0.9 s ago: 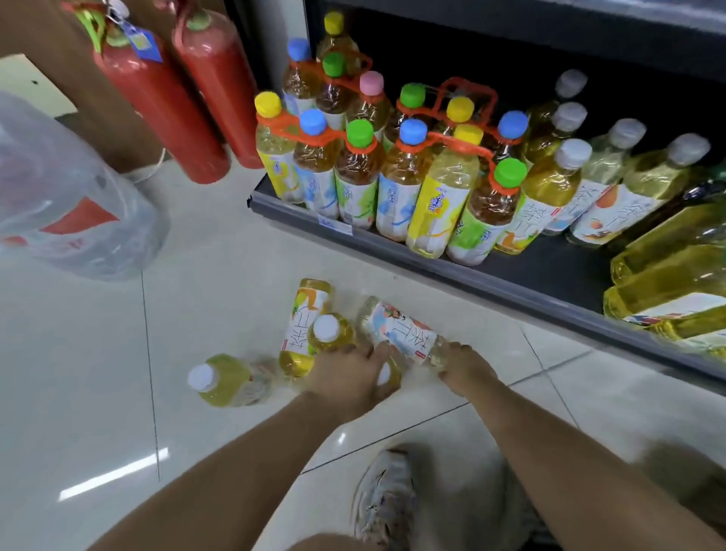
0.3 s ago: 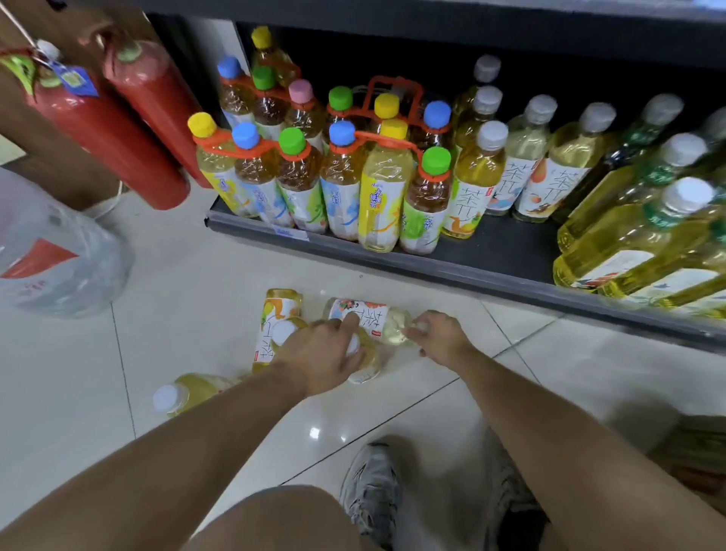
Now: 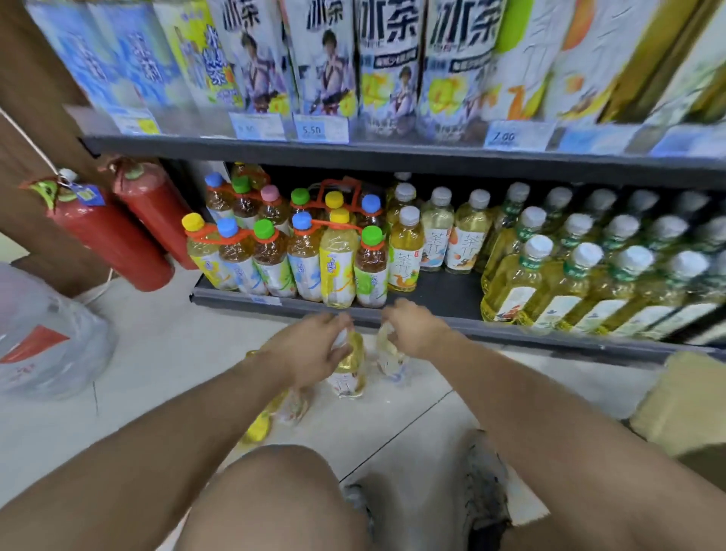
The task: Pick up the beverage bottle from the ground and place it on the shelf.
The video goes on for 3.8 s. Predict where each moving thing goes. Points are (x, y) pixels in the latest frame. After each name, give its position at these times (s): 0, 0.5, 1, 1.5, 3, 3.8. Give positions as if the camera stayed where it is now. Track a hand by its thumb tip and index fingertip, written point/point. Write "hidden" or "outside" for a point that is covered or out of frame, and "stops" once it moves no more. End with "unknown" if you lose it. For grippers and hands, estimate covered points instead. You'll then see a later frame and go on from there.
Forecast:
pale yellow tea bottle with peach label: (347, 364) (418, 291) (441, 266) (438, 264) (442, 243) (442, 243)
pale tea bottle with blue and pink label: (390, 352) (468, 277) (472, 275) (470, 266) (478, 252) (478, 252)
pale yellow tea bottle with white cap: hidden hidden hidden hidden (196, 457) (262, 384)
yellow tea bottle with orange fruit label: (293, 403) hidden hidden hidden (275, 401) (396, 332)
left hand: (350, 344)/(348, 324) (434, 263)/(426, 243) (459, 242)/(453, 222) (451, 234)/(449, 215) (169, 457)/(164, 430) (242, 372)/(241, 341)
right hand: (392, 333)/(388, 320) (487, 248)/(468, 236) (502, 249)/(472, 235) (499, 235)/(475, 225) (255, 395)/(253, 380) (386, 311)/(407, 307)

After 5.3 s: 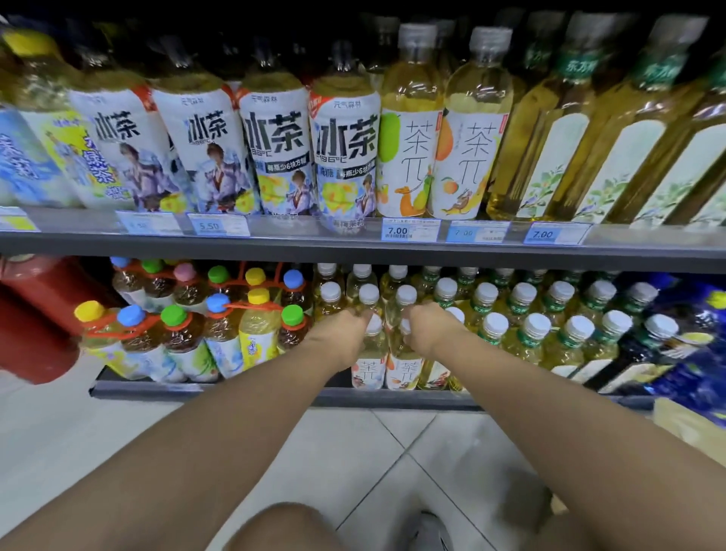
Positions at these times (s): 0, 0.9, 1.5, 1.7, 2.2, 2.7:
yellow tea bottle with green and orange label: (169, 512) (169, 512) (169, 499) (155, 494) (137, 550) (284, 389)
left hand: (352, 339)/(366, 314) outside outside (129, 549)/outside (110, 544)/(114, 509) (247, 399)/(261, 363)
right hand: (413, 334)/(410, 325) (154, 544)/(155, 538) (182, 531)/(188, 532) (182, 524)/(188, 519) (178, 528)/(183, 509) (292, 429)/(295, 399)

